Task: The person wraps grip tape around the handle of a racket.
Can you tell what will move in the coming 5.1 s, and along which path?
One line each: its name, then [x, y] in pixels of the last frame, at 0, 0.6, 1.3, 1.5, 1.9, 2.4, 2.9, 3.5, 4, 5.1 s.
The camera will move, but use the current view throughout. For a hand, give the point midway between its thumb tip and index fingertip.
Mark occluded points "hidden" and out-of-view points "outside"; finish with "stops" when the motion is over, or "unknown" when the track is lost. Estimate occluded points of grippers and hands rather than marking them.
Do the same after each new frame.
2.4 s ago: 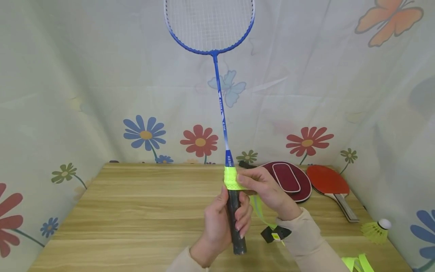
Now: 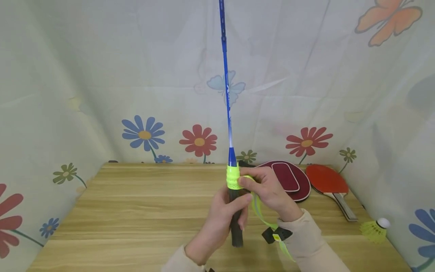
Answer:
blue badminton racket: [228, 110] [235, 106] [232, 106] [231, 106] [231, 106] [231, 106] [230, 108] [227, 110] [228, 114] [234, 100]
left hand: [243, 191] [235, 185] [232, 185] [232, 184] [234, 182] [235, 182] [232, 185] [228, 190] [231, 199] [233, 181]
right hand: [230, 178] [232, 174] [233, 174] [234, 174] [235, 173] [237, 174] [235, 176] [233, 179] [231, 184] [233, 169]

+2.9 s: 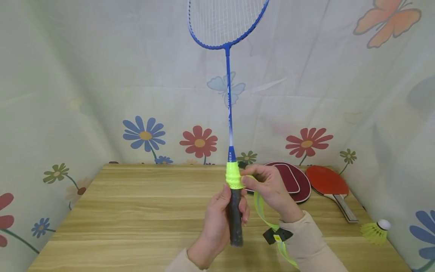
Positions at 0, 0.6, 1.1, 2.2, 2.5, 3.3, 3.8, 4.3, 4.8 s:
blue badminton racket: [230, 109] [227, 111] [228, 115] [234, 101] [233, 101] [231, 100] [230, 100] [231, 105] [231, 108]
left hand: [232, 186] [228, 191] [231, 201] [233, 182] [233, 181] [230, 179] [231, 178] [234, 185] [233, 189]
right hand: [235, 177] [232, 180] [231, 185] [233, 170] [234, 170] [234, 169] [234, 168] [234, 174] [232, 179]

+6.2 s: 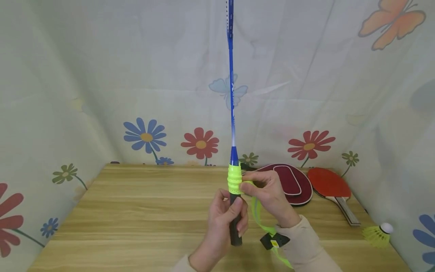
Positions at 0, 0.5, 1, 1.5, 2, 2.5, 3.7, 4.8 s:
blue badminton racket: [232, 107] [225, 109] [225, 111] [228, 108] [225, 110] [224, 110] [230, 114] [230, 108]
left hand: [234, 197] [243, 199] [245, 206] [241, 193] [230, 188] [229, 189] [229, 199] [231, 187]

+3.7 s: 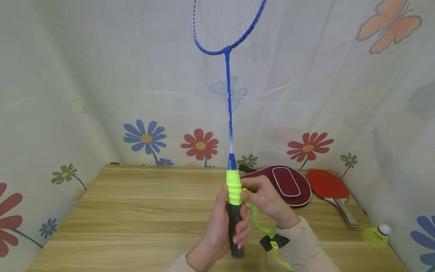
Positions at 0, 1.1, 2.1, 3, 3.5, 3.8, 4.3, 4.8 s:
blue badminton racket: [230, 114] [230, 109] [226, 114] [228, 117] [228, 117] [228, 117] [232, 117] [241, 109]
neon yellow grip tape: [252, 203] [250, 189] [249, 191] [248, 192] [248, 193] [245, 197] [247, 198] [251, 190]
left hand: [229, 198] [231, 186] [230, 189] [228, 191] [229, 190] [229, 189] [232, 188] [237, 194]

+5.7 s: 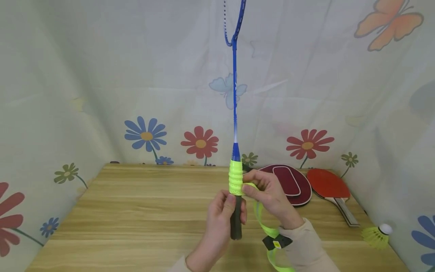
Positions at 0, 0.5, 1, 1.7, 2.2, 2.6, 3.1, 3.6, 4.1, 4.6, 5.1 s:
blue badminton racket: [235, 105] [234, 106] [238, 107] [256, 96] [246, 98] [246, 101] [245, 99] [244, 99] [247, 105] [257, 107] [249, 95]
neon yellow grip tape: [249, 186] [247, 187] [249, 191] [259, 188] [259, 188] [259, 191] [256, 189] [257, 189] [254, 194] [257, 197] [255, 184]
left hand: [232, 193] [232, 194] [235, 195] [243, 197] [245, 197] [245, 200] [241, 196] [241, 198] [241, 206] [243, 208] [240, 191]
right hand: [236, 184] [235, 185] [232, 189] [243, 183] [244, 182] [249, 184] [246, 184] [245, 187] [242, 195] [243, 196] [240, 181]

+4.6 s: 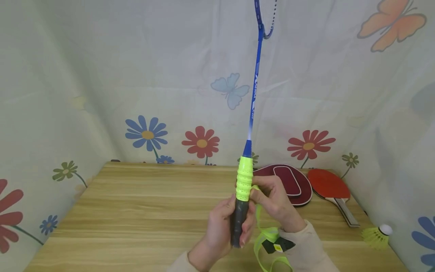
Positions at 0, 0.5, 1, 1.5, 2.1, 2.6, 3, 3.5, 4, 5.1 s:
blue badminton racket: [254, 100] [246, 91] [244, 90] [237, 91] [232, 92] [231, 93] [232, 95] [239, 94] [235, 89] [237, 89]
neon yellow grip tape: [253, 189] [251, 177] [250, 178] [246, 180] [244, 180] [244, 182] [244, 184] [247, 184] [247, 181] [247, 180]
left hand: [238, 200] [236, 184] [231, 183] [230, 181] [229, 183] [231, 183] [230, 188] [233, 186] [238, 187] [238, 186]
right hand: [239, 187] [237, 175] [238, 175] [237, 177] [235, 178] [236, 179] [230, 179] [232, 182] [233, 177] [235, 177]

